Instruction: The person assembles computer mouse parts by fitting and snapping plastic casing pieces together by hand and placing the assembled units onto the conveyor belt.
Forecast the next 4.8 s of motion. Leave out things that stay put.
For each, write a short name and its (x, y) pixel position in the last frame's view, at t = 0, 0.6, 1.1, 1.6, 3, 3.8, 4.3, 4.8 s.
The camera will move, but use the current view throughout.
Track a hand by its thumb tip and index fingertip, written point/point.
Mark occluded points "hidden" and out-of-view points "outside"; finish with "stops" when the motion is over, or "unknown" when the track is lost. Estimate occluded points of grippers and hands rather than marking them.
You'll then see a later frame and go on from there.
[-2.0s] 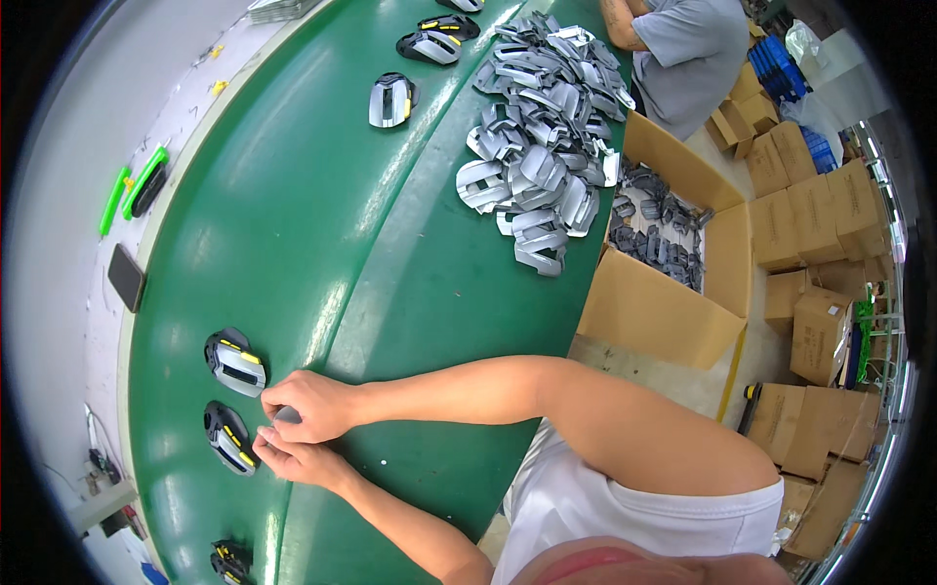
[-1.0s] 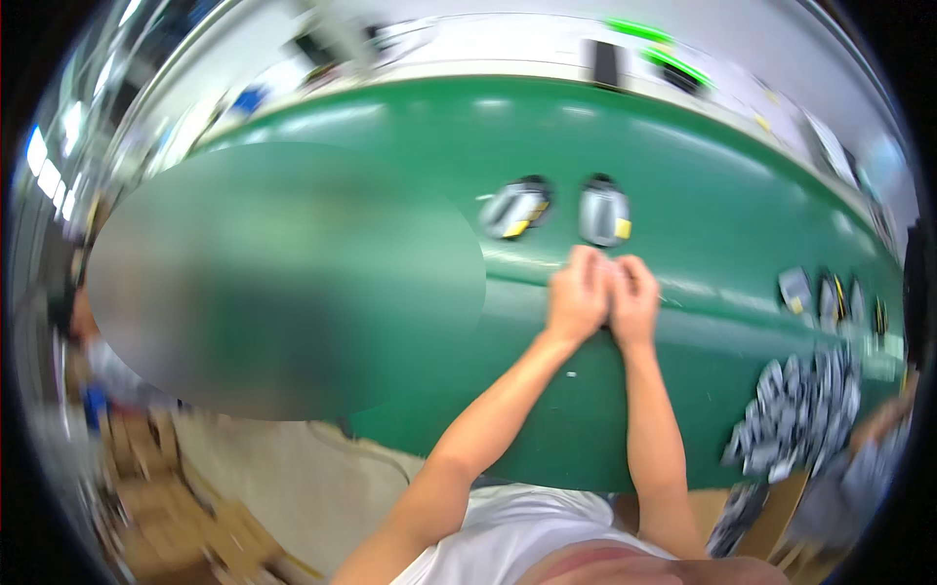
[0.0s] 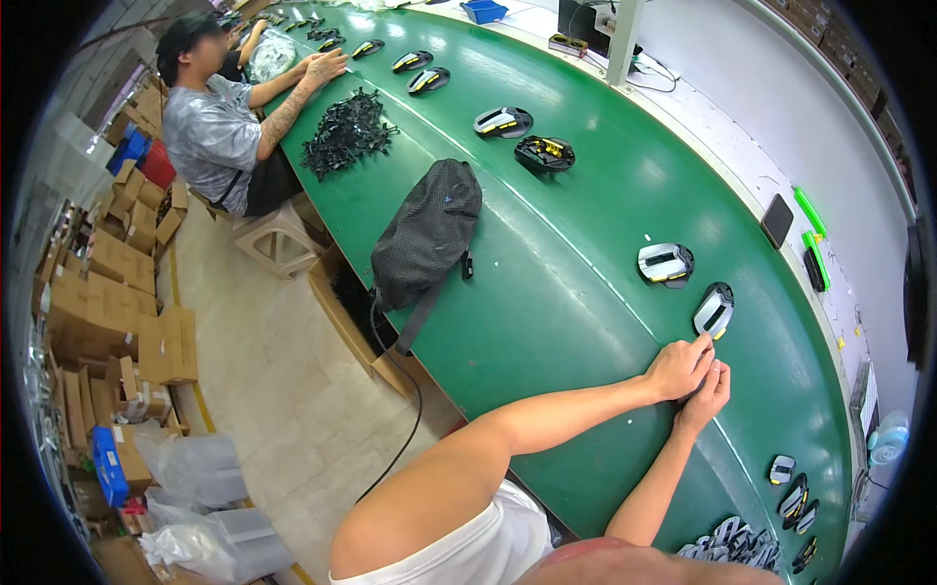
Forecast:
grey mouse button cover: hidden (685, 373) (682, 380) (699, 385) (701, 394) stops
left hand: (714, 352)/(709, 350) (706, 342)/(695, 354) (709, 352)/(693, 367) (719, 360)/(699, 377) (720, 367)/(700, 383) stops
right hand: (720, 363)/(708, 367) (709, 357)/(697, 360) (709, 363)/(697, 369) (722, 375)/(710, 381) (725, 382)/(708, 391) stops

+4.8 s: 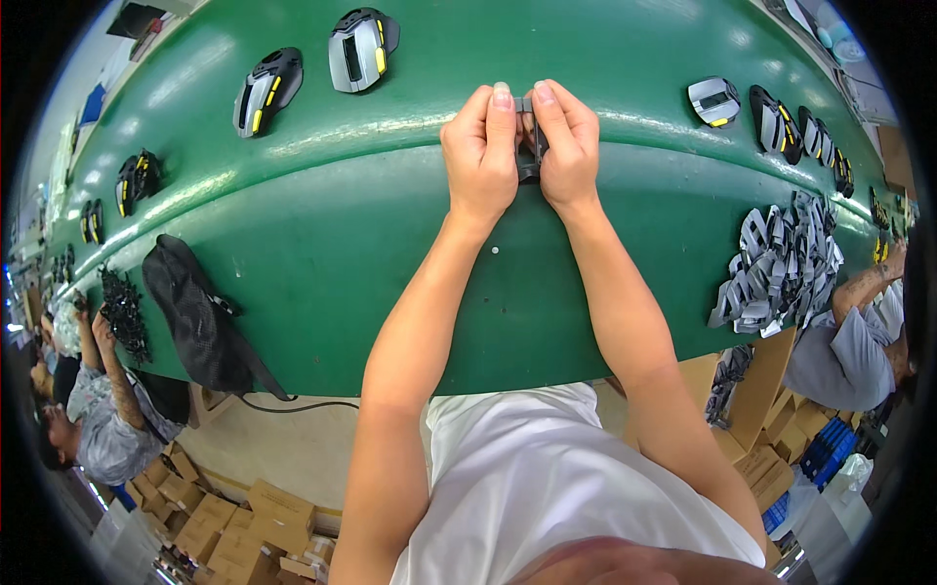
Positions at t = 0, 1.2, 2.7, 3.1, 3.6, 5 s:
grey mouse button cover: (527, 136) (538, 135) (522, 129) (520, 126) (520, 124) (519, 113)
left hand: (505, 91)/(513, 130) (514, 89)/(517, 80) (498, 96)/(499, 80) (492, 101)/(491, 84) (491, 105)/(491, 83) (502, 103)/(500, 85)
right hand: (545, 88)/(534, 123) (559, 76)/(540, 89) (526, 95)/(519, 90) (521, 100)/(515, 93) (524, 109)/(518, 99) (526, 112)/(514, 94)

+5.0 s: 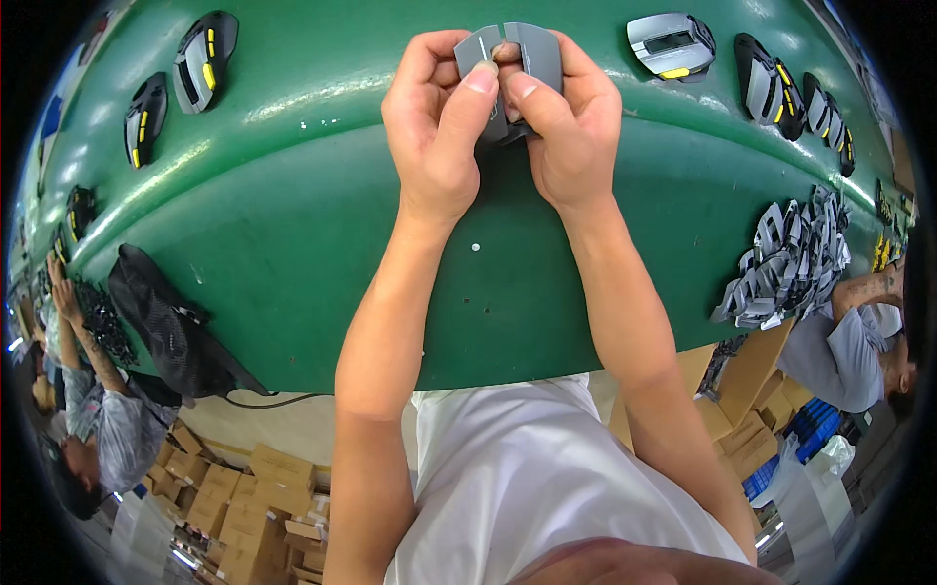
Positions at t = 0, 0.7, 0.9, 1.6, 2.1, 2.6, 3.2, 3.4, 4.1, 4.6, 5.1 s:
grey mouse button cover: (508, 76) (512, 95) (504, 86) (513, 51) (524, 52) (526, 55) (529, 53) (530, 51) (526, 102) (564, 139) (581, 171)
left hand: (485, 66)/(483, 39) (434, 54)/(488, 71) (414, 49)/(481, 68) (506, 62)/(485, 27) (533, 71)/(508, 27) (509, 55)/(505, 19) (512, 76)/(514, 18) (508, 73)/(503, 15) (481, 67)/(524, 25) (505, 70)/(543, 34) (565, 122)/(596, 62)
right hand: (518, 76)/(503, 51) (585, 44)/(513, 53) (593, 37)/(509, 38) (624, 35)/outside (629, 40)/outside (607, 77)/(568, 6) (557, 83)/(560, 6) (557, 87)/(571, 4) (555, 98)/(531, 48) (602, 83)/(555, 100) (606, 96)/(587, 134)

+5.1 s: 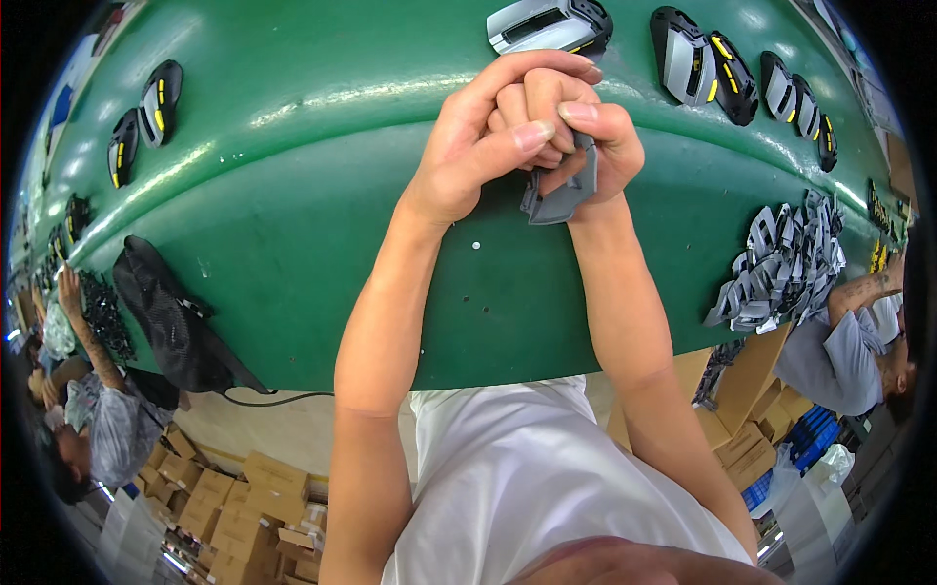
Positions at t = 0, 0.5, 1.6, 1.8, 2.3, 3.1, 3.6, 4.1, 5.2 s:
grey mouse button cover: (564, 175) (566, 181) (559, 189) (547, 187) (528, 74) (673, 21) (672, 22) (579, 67) (611, 105)
black mouse body with yellow buttons: (733, 76) (733, 76) (733, 76) (733, 76) (733, 76) (733, 76) (742, 111) (652, 169) (661, 260)
left hand: (546, 127)/(578, 68) (533, 123)/(578, 72) (506, 104)/(578, 80) (514, 106)/(572, 74) (526, 94)/(499, 29) (508, 35)/(524, 33) (534, 43)/(547, 38) (538, 49)/(534, 18) (577, 82)/(589, 72)
right hand: (586, 101)/(569, 140) (580, 125)/(567, 152) (534, 125)/(552, 165) (513, 103)/(515, 153) (564, 25)/(536, 36) outside/(676, 2) (650, 28)/(688, 27) (572, 64)/(598, 39) (657, 101)/(648, 78)

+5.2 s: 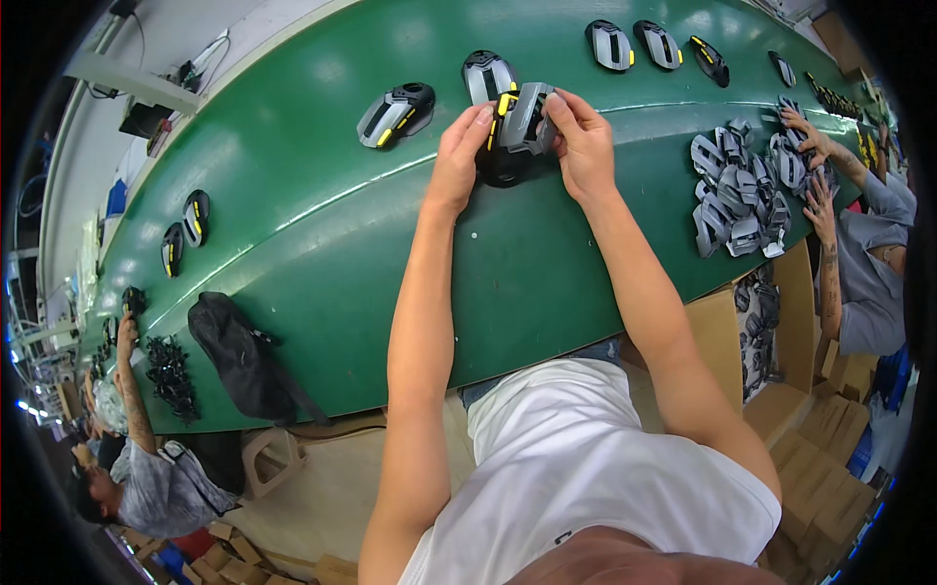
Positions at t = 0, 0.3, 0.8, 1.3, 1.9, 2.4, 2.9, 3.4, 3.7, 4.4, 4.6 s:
grey mouse button cover: (527, 118) (507, 125) (516, 124) (521, 122) (493, 137) (499, 145) (513, 153) (518, 152) (517, 153) (527, 148) (525, 148)
black mouse body with yellow buttons: (507, 140) (497, 137) (509, 137) (514, 136) (493, 120) (497, 122) (509, 132) (515, 130) (515, 132) (524, 129) (524, 129)
left hand: (491, 111)/(505, 104) (505, 118)/(501, 105) (514, 119)/(505, 108) (512, 117)/(508, 113) (478, 114)/(487, 108) (458, 101)/(487, 108) (470, 108)/(500, 127) (474, 105)/(500, 120) (473, 106)/(495, 115) (489, 112)/(497, 135) (484, 112)/(498, 133)
right hand: (551, 97)/(545, 87) (531, 106)/(534, 98) (530, 116)/(521, 110) (525, 127)/(519, 112) (514, 147)/(526, 86) (520, 128)/(514, 118) (531, 127)/(528, 126) (531, 126)/(526, 131) (526, 131)/(522, 132) stops

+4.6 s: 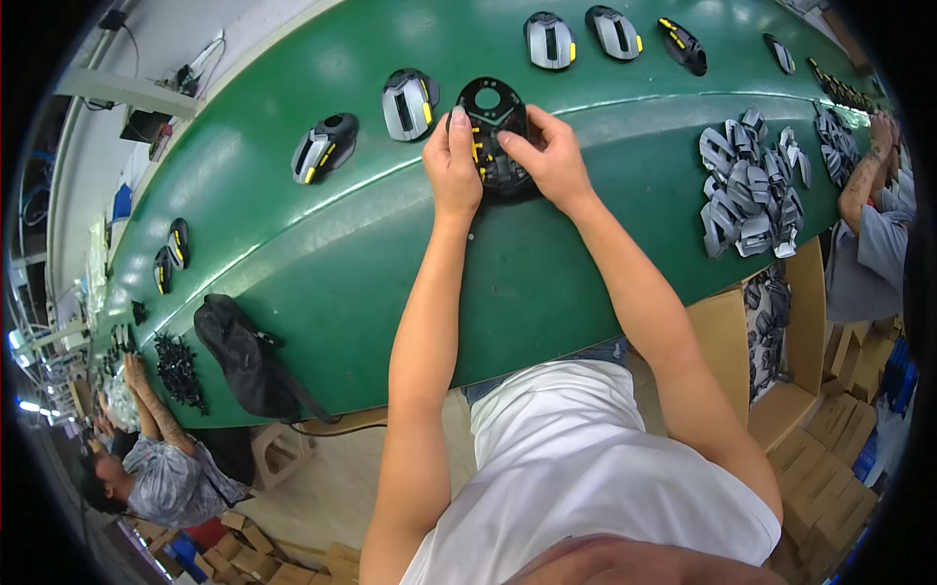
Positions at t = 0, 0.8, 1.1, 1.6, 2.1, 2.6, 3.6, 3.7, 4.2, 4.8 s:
grey mouse button cover: (496, 158) (533, 122) (524, 106) (504, 72) stops
black mouse body with yellow buttons: (493, 136) (534, 107) (517, 43) (492, 73) stops
grey mouse button cover: hidden hidden hidden hidden (711, 131) (539, 146) (553, 160) (555, 159) (557, 157) (565, 158)
left hand: (460, 115)/(478, 136) (444, 117)/(457, 106) (449, 115)/(456, 105) (515, 131)/(506, 114) (523, 130)/(509, 106) (520, 108)/(524, 119) (535, 115)/(546, 144) (539, 119)/(548, 145) (542, 124)/(545, 147) (552, 125)/(555, 146)
right hand: (505, 138)/(509, 135) (527, 107)/(532, 100) (499, 58)/(518, 21) (657, 148)/(658, 134) (707, 130)/(703, 104) (543, 111)/(540, 112) (566, 116)/(555, 143) (567, 116)/(557, 144) (567, 115)/(561, 146) (578, 118)/(570, 146)

